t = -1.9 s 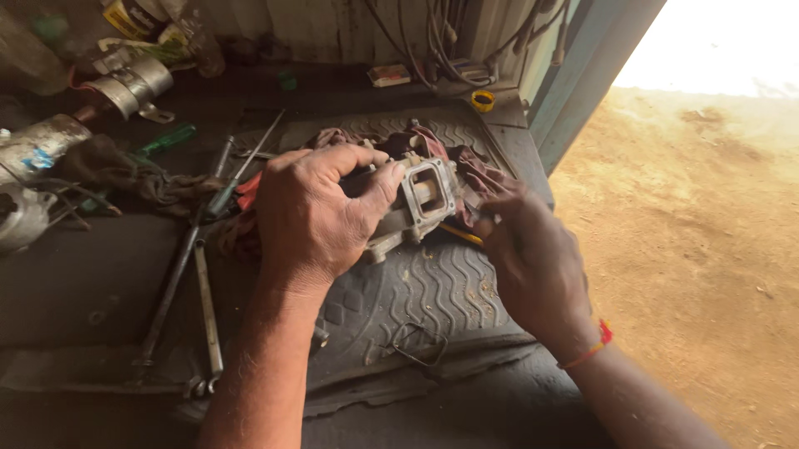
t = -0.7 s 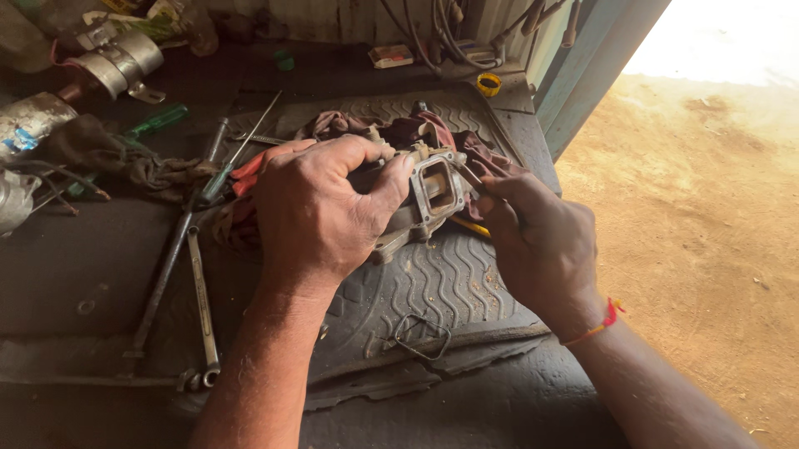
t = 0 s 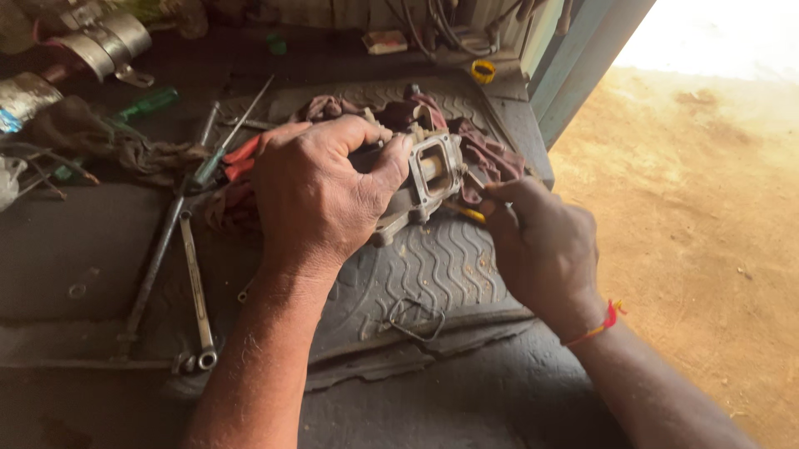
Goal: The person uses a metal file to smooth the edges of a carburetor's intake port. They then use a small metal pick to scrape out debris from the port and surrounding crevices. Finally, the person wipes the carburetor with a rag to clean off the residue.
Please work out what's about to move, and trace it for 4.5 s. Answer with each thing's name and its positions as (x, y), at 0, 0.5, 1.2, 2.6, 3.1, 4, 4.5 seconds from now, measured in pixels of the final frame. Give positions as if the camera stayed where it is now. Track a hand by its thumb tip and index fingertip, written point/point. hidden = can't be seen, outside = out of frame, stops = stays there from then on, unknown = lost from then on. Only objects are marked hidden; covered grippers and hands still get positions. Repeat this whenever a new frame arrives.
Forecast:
small thin wire brush tool: (478, 186) (481, 192) (473, 201) (478, 172) (452, 164) (460, 168) (469, 154)
left hand: (409, 139)/(388, 143) (410, 135)/(388, 140) (405, 133)/(386, 140) (402, 134)/(380, 147) (399, 131)/(379, 147) stops
right hand: (487, 206)/(493, 198) (485, 216)/(489, 209) (480, 217)/(482, 212) (488, 189)/(494, 178) (463, 177)/(462, 167) (467, 169)/(467, 162) (474, 169)/(468, 163)

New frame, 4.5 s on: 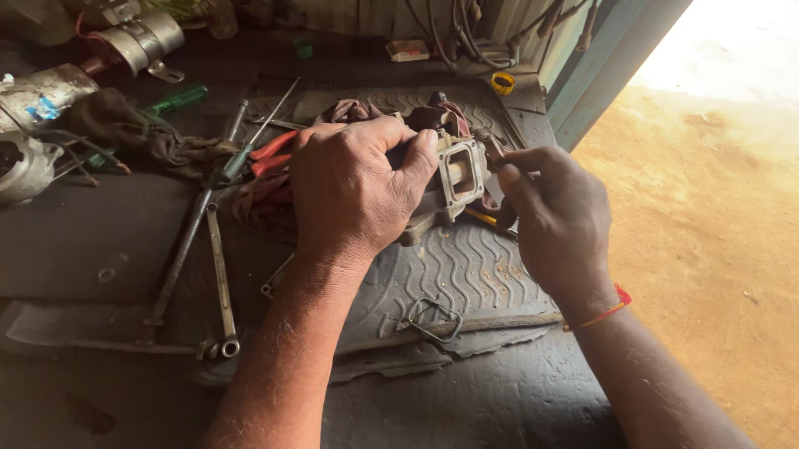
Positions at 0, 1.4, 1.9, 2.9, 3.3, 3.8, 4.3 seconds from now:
small thin wire brush tool: (498, 160) (464, 189) (468, 183) (471, 199) (468, 186) (466, 200) (474, 215)
right hand: (502, 174)/(496, 169) (474, 198)/(477, 193) (470, 193)/(480, 188) (473, 215)/(485, 212) (474, 208)/(484, 200) (478, 220)/(483, 211) (477, 228)/(486, 225)

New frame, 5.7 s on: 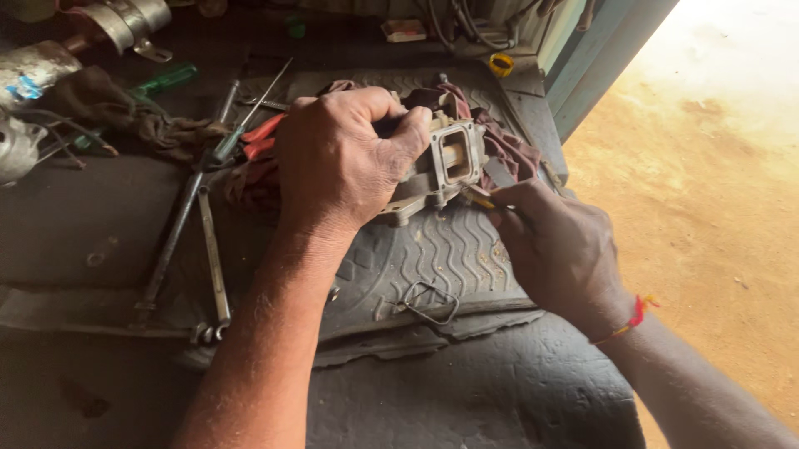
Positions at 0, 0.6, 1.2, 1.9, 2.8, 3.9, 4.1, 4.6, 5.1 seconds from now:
small thin wire brush tool: (483, 195) (477, 188) (480, 193) (488, 186) (501, 173) (472, 148) (477, 151) (482, 158) (464, 175)
right hand: (494, 213)/(499, 204) (491, 205)/(492, 193) (500, 204)/(505, 193) (511, 196)/(511, 190) (514, 192)/(513, 185) (491, 159)/(487, 147) (499, 171)/(488, 160) (498, 175)/(488, 169) (477, 177)/(474, 172)

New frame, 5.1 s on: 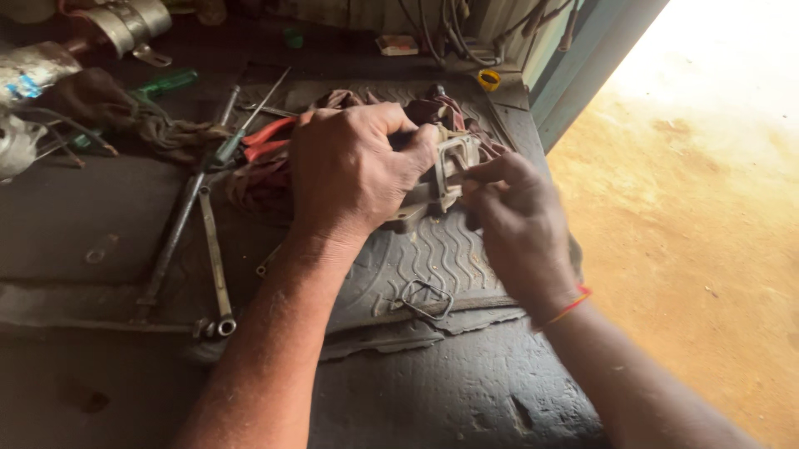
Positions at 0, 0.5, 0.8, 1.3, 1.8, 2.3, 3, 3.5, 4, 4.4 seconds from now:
small thin wire brush tool: (459, 183) (466, 171) (461, 195) (473, 173) (459, 179) (472, 198) (476, 191) (475, 193) (478, 193) (480, 168)
right hand: (472, 184)/(469, 180) (472, 187)/(468, 183) (480, 206)/(481, 194) (486, 196)/(483, 188) (469, 198)/(470, 188) (480, 207)/(475, 206) (487, 197)/(478, 200) (485, 210)/(475, 206) (495, 194)/(491, 185) (493, 181)/(491, 166)

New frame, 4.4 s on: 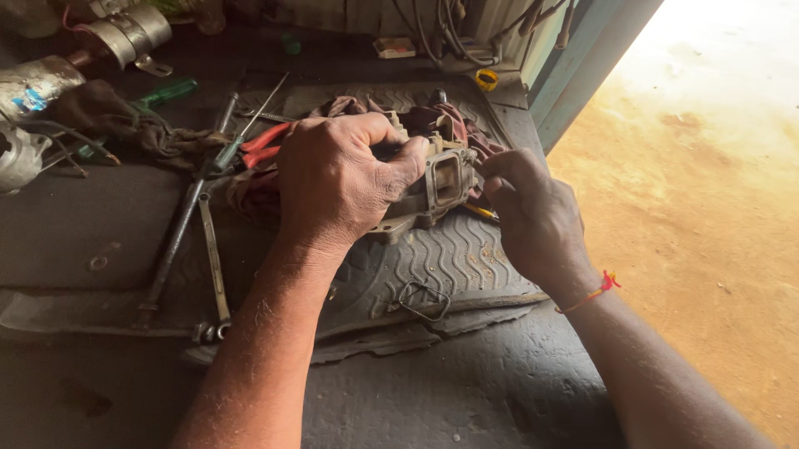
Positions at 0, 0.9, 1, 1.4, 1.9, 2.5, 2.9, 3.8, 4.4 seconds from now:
small thin wire brush tool: (477, 166) (476, 177) (476, 197) (483, 201) (493, 198) (504, 185) (497, 188) (474, 204) (471, 174)
left hand: (425, 139)/(403, 145) (428, 138)/(405, 144) (429, 138)/(405, 144) (427, 140)/(405, 147) (430, 146)/(408, 152) (430, 148)/(405, 160) (431, 147)/(405, 157) (434, 143)/(405, 151) (440, 149)/(402, 156)
right hand: (490, 179)/(488, 163) (484, 185)/(484, 179) (487, 198)/(487, 194) (493, 207)/(492, 208) (502, 205)/(502, 207) (508, 196)/(502, 199) (506, 197)/(503, 200) (482, 211)/(486, 206) (481, 182)/(486, 180)

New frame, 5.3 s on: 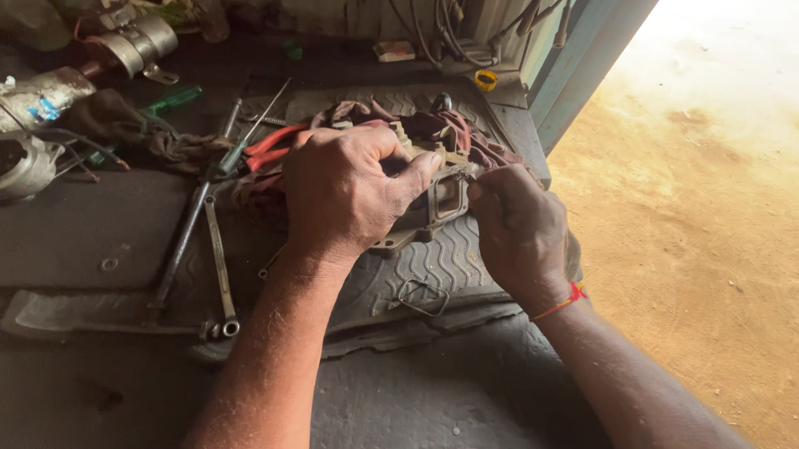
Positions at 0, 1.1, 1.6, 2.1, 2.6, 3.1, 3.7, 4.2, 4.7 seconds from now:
small thin wire brush tool: (469, 178) (469, 176) (456, 195) (456, 204) (452, 202) (460, 184) (474, 190) (473, 200) (478, 176)
right hand: (481, 187)/(486, 186) (470, 186)/(474, 185) (465, 191)/(470, 192) (459, 205)/(467, 213) (461, 214)/(467, 218) (460, 189)/(469, 200) (480, 195)/(483, 196) (480, 206)/(486, 206) (492, 181)/(489, 181)

